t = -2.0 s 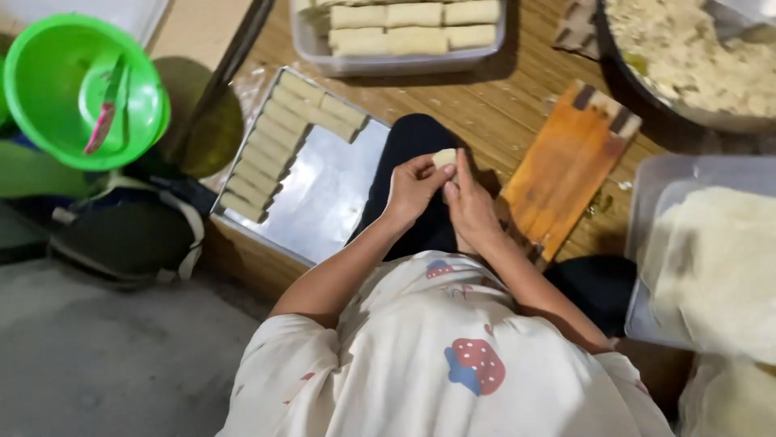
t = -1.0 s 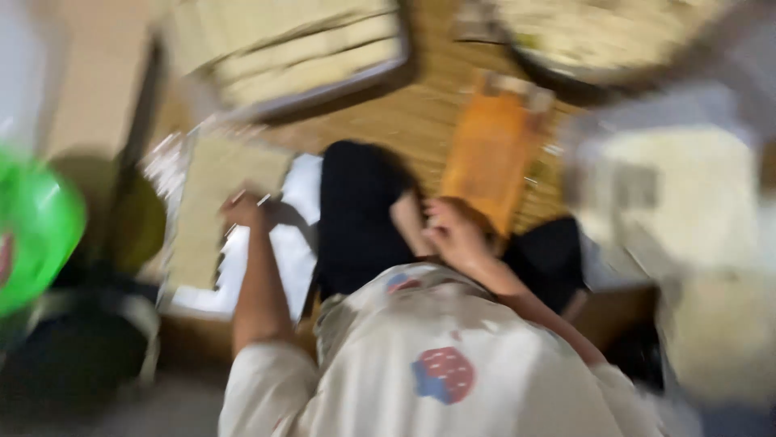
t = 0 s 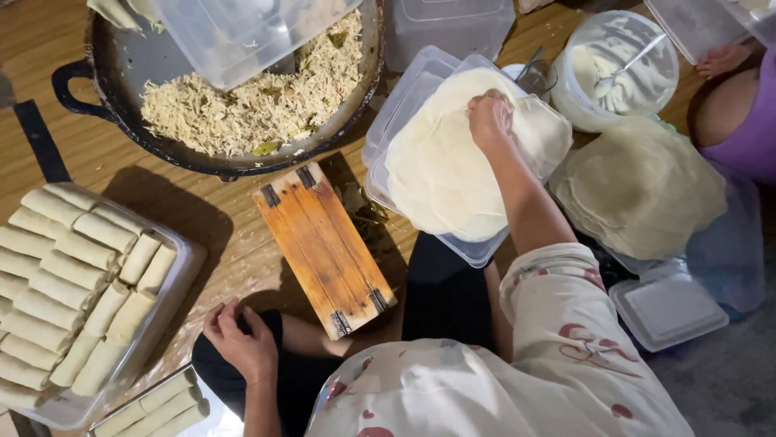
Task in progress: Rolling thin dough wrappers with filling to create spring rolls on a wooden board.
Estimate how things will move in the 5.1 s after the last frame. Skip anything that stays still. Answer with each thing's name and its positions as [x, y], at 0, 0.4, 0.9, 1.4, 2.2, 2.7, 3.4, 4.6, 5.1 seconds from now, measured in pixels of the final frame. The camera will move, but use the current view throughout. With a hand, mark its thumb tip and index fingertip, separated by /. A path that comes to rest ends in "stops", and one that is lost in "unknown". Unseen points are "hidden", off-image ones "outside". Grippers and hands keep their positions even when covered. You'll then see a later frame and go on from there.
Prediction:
thin dough wrapper: [473, 140] [476, 136] [471, 145] [463, 155] [470, 160] [472, 185] [445, 231] [365, 298] [334, 282]
left hand: [248, 313]/[237, 302] [254, 311]/[243, 299] [260, 313]/[252, 301] [397, 218]/[402, 213] [456, 145]/[445, 139] [490, 150]/[484, 152] [426, 240]/[431, 230] [319, 340]/[324, 331] [283, 345]/[278, 325]
right hand: [471, 112]/[471, 110] [436, 119]/[456, 136] [467, 138]/[476, 137] [472, 148]/[474, 140] [458, 185]/[476, 166] [475, 198]/[474, 181] [468, 253]/[468, 243] [326, 287]/[353, 323] [340, 335]/[341, 310]

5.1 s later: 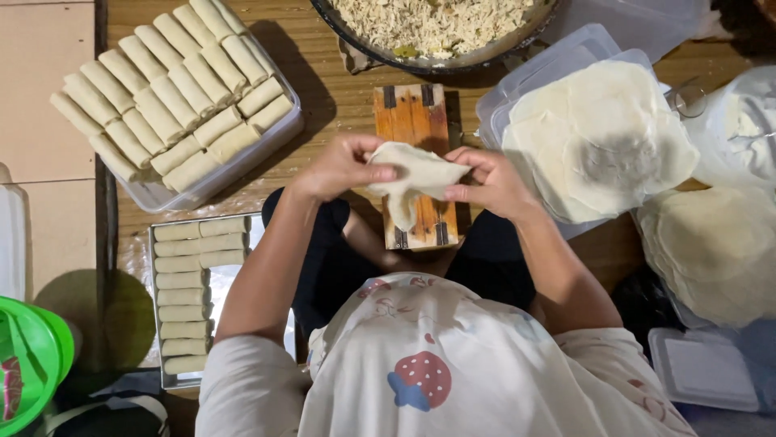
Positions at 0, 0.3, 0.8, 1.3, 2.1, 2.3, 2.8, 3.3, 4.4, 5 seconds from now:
thin dough wrapper: [415, 176] [408, 172] [413, 193] [403, 128] [403, 169] [400, 153] stops
portion of shredded filling: hidden hidden hidden hidden hidden hidden hidden outside [395, 178] [393, 178]
left hand: [398, 178]/[394, 162] [384, 177]/[380, 167] [377, 199]/[388, 193] [372, 150]/[390, 132] [393, 220]/[384, 182] [390, 208]/[375, 171] [390, 190]/[379, 161] [393, 185]/[380, 155] [389, 189]/[378, 180] [385, 186]/[383, 181]
right hand: [438, 201]/[446, 181] [450, 166]/[444, 166] [453, 195]/[440, 180] [434, 145]/[426, 137] [429, 227]/[427, 190] [447, 146]/[442, 121] [441, 29]/[439, 17] [440, 3]/outside [402, 182]/[397, 172] [404, 185]/[402, 181]

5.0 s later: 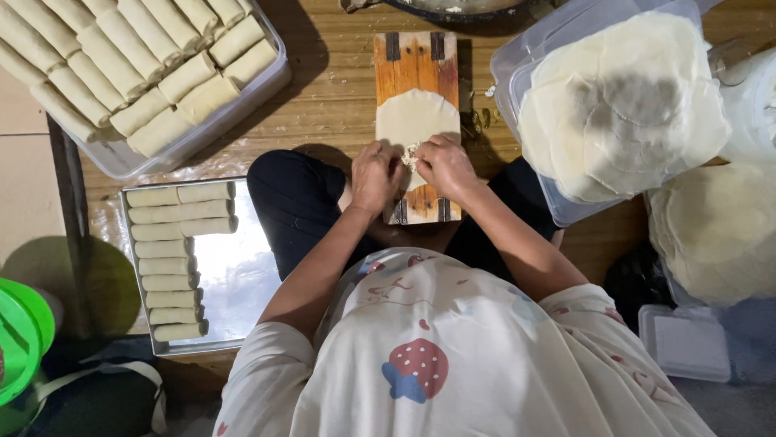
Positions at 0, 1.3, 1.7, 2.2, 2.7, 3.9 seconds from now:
left hand: [402, 164]/[400, 159] [403, 164]/[398, 163] [405, 161]/[401, 155] [401, 177]/[400, 148] [398, 177]/[389, 164] [420, 180]/[421, 182]
right hand: [421, 164]/[420, 160] [460, 83]/[455, 85] [416, 161]/[417, 156] [421, 177]/[415, 143] [433, 179]/[430, 142] [441, 180]/[441, 169]

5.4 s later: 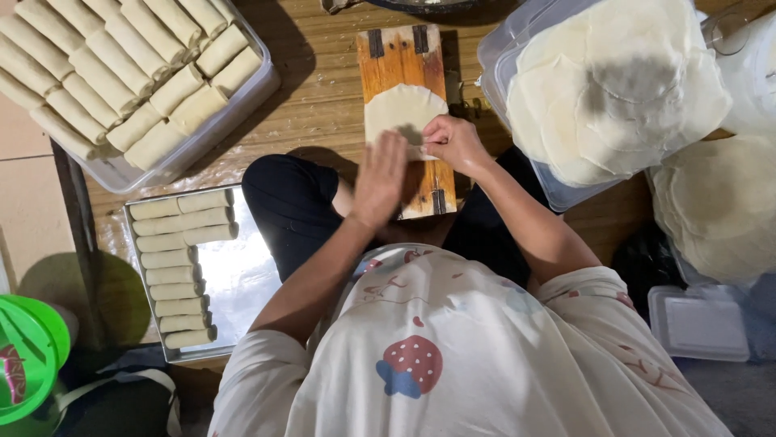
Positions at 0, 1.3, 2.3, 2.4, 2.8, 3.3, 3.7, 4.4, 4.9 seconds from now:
thin dough wrapper: [405, 123] [393, 126] [372, 114] [371, 113] [379, 115] [389, 121] [389, 122] [386, 122] [376, 122]
hinged wooden folding board: [406, 121] [398, 121] [385, 119] [383, 118] [387, 120] [390, 123] [394, 122] stops
left hand: [396, 166]/[405, 138] [427, 189]/[422, 155] [388, 144]/[389, 130] [385, 143]/[386, 133] [396, 135]/[392, 132] [391, 139]/[388, 136] [391, 137]/[388, 136] [389, 136]/[378, 128] [368, 161]/[361, 163]
right hand: [426, 151]/[424, 132] [428, 201]/[442, 179] [394, 205]/[412, 173] [392, 205]/[410, 173] [393, 207]/[412, 174] [408, 206]/[428, 175] [426, 180]/[437, 158] [408, 102]/[411, 98] [365, 159]/[367, 155]

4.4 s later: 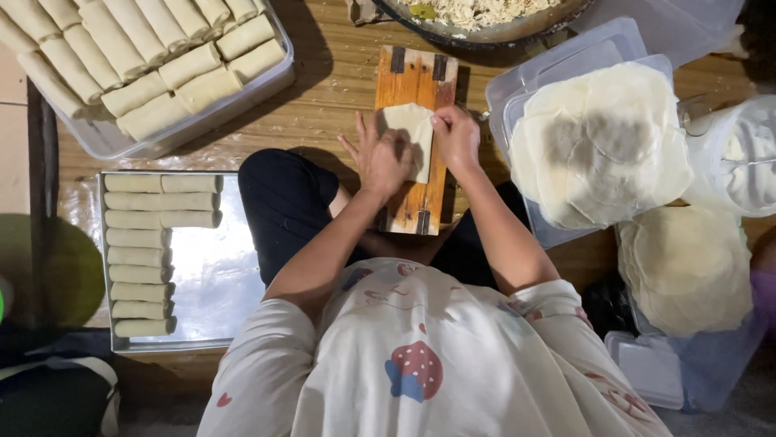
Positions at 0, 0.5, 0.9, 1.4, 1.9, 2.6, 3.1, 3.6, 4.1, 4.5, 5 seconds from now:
thin dough wrapper: [409, 137] [400, 135] [399, 134] [401, 142] [400, 140] [414, 139] [419, 140] [421, 140] [423, 140] [427, 136] [430, 134]
left hand: [411, 151]/[401, 141] [382, 172]/[372, 172] [379, 164]/[375, 162] [397, 173]/[400, 166] [397, 176]/[400, 167] [408, 180]/[408, 169] [406, 169]/[407, 166] [410, 178]/[413, 172] [410, 146]/[406, 145] [417, 174]/[417, 152] [420, 131]/[426, 116]
right hand: [432, 122]/[435, 119] [386, 169]/[389, 165] [389, 171]/[389, 168] [398, 134]/[405, 116] [399, 136]/[405, 119] [428, 180]/[431, 172] [424, 184]/[429, 172] [422, 186]/[425, 170] [438, 168]/[434, 164] [427, 175]/[432, 152] [442, 141]/[443, 131]

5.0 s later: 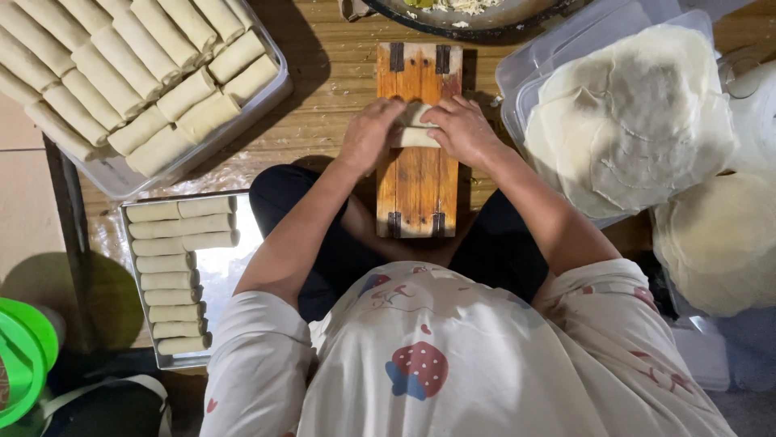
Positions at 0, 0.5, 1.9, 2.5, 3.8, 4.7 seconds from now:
thin dough wrapper: [416, 130] [418, 124] [406, 140] [392, 150] [199, 252] hidden
left hand: [404, 128]/[408, 112] [402, 123]/[400, 116] [402, 162]/[399, 114] [340, 106]/[365, 127] [186, 250]/[185, 265] [290, 178]/[273, 169]
right hand: [429, 135]/[430, 125] [430, 128]/[434, 121] [397, 163]/[410, 121] [393, 153]/[392, 142] [347, 237]/[341, 208] [718, 126]/[713, 122]

